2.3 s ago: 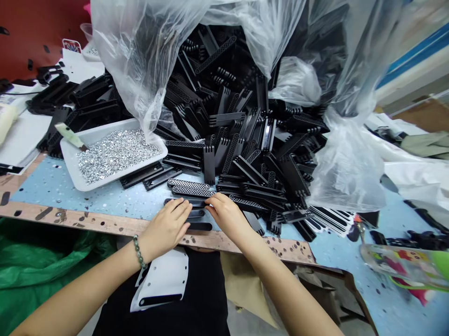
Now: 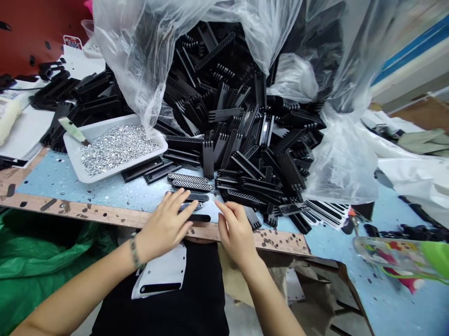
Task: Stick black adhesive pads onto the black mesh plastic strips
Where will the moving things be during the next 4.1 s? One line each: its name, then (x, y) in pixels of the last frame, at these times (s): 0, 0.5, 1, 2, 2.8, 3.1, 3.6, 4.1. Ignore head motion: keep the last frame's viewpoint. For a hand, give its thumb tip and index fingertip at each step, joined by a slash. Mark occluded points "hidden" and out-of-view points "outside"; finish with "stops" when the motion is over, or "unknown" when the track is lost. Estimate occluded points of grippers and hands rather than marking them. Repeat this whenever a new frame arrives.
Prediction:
black adhesive pad: (161, 287) (163, 287) (178, 268) (175, 251) hidden hidden hidden (227, 239)
white backing sheets of adhesive pads: (163, 271) (165, 267) (175, 261) (171, 264) (172, 256) (172, 257) (173, 262) (168, 276)
left hand: (186, 221)/(191, 204) (145, 280)/(145, 277) (155, 248)/(151, 260) (176, 253)/(177, 251) (171, 257)/(176, 257) (170, 260)/(173, 260) (165, 265)/(171, 262) (156, 302)/(165, 289)

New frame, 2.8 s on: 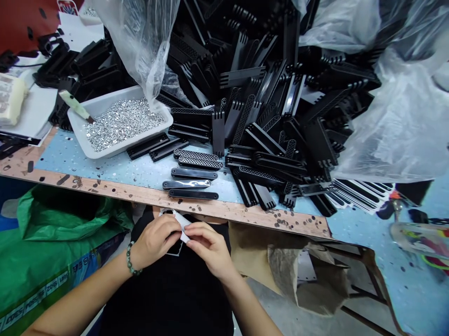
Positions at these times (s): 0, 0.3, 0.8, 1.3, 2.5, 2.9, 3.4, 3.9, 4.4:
black mesh plastic strip: (201, 163) (201, 163) (201, 163) (201, 163) (197, 167) (198, 169) (197, 169) (195, 171) (196, 174)
black adhesive pad: hidden hidden hidden (235, 216) (187, 157) (192, 159) (192, 160) (190, 162) (192, 165)
white backing sheets of adhesive pads: (178, 230) (178, 231) (180, 236) (174, 247) (178, 237) stops
left hand: (177, 231)/(181, 231) (176, 234)/(179, 233) (171, 238)/(177, 235) (162, 268)/(171, 258) (171, 155)/(180, 158) (176, 161)/(179, 158) (183, 163)/(188, 158) (184, 164)/(189, 159) (183, 162)/(185, 161)
right hand: (188, 240)/(184, 233) (178, 241)/(183, 235) (180, 250)/(183, 244) (228, 218)/(231, 202) (197, 162)/(183, 149) (201, 161)/(195, 157) (198, 161)/(191, 158) (195, 164)/(189, 161) (205, 163)/(201, 161)

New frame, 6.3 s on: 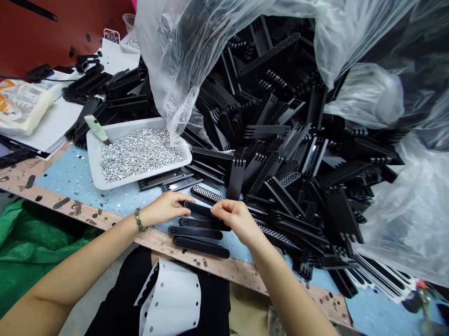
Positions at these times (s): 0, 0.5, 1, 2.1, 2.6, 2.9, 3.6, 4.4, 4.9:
black mesh plastic strip: (200, 210) (201, 211) (201, 213) (207, 214) (213, 216) (216, 219) (205, 213) stops
black adhesive pad: (200, 209) (201, 210) (200, 212) (206, 212) (213, 214) (216, 217) (205, 211) stops
black adhesive pad: hidden hidden hidden hidden hidden hidden hidden (193, 292) (250, 314)
white backing sheets of adhesive pads: (173, 298) (173, 298) (173, 298) (173, 298) (173, 298) (173, 298) (168, 291) (176, 281) (176, 294)
left hand: (190, 213)/(196, 204) (195, 206)/(196, 205) (194, 208)/(195, 207) (196, 207)/(195, 207) (207, 224)/(212, 215) (210, 238)/(218, 221) (153, 325)/(160, 299) (173, 306)/(179, 292) (164, 287)/(176, 256)
right hand: (211, 208)/(215, 216) (210, 209)/(213, 218) (209, 212)/(212, 219) (222, 212)/(223, 215) (221, 210)/(222, 211) (223, 229)/(225, 213) (189, 302)/(184, 289) (199, 304)/(192, 302) (267, 312)/(265, 307)

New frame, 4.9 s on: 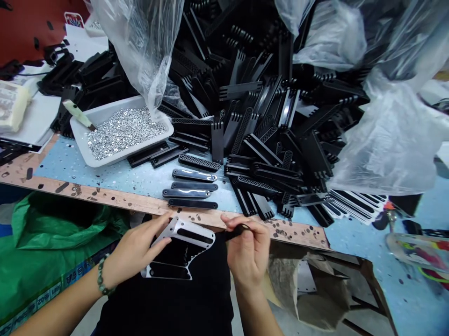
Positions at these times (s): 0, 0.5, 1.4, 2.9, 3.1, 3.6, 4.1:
black mesh plastic strip: (199, 162) (199, 164) (178, 195) (189, 191) (189, 192) (200, 193) (209, 193)
bunch of padded black strips: (191, 198) (191, 198) (191, 198) (191, 198) (191, 198) (200, 186) (207, 190)
black adhesive pad: (232, 232) (224, 183) (173, 194) (189, 190) (189, 191) (200, 191) hidden
left hand: (164, 234)/(171, 210) (183, 164)/(188, 158) (169, 199)/(178, 190) (172, 198)/(172, 196) (172, 193)/(170, 192) (192, 215)/(203, 168) (199, 206)/(199, 179)
right hand: (244, 229)/(242, 224) (214, 180)/(212, 177) (175, 196)/(169, 195) (203, 192)/(212, 187) (204, 202)/(203, 184) (208, 201)/(210, 184) (200, 202)/(219, 180)

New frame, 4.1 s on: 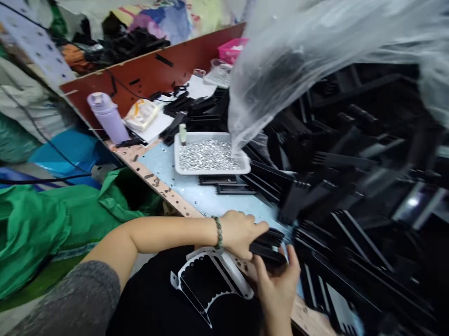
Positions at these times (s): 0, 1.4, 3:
green woven sack: (60, 224) (60, 224) outside
right hand: (254, 252)/(286, 241) (176, 222)/(178, 193) (86, 290)/(59, 275)

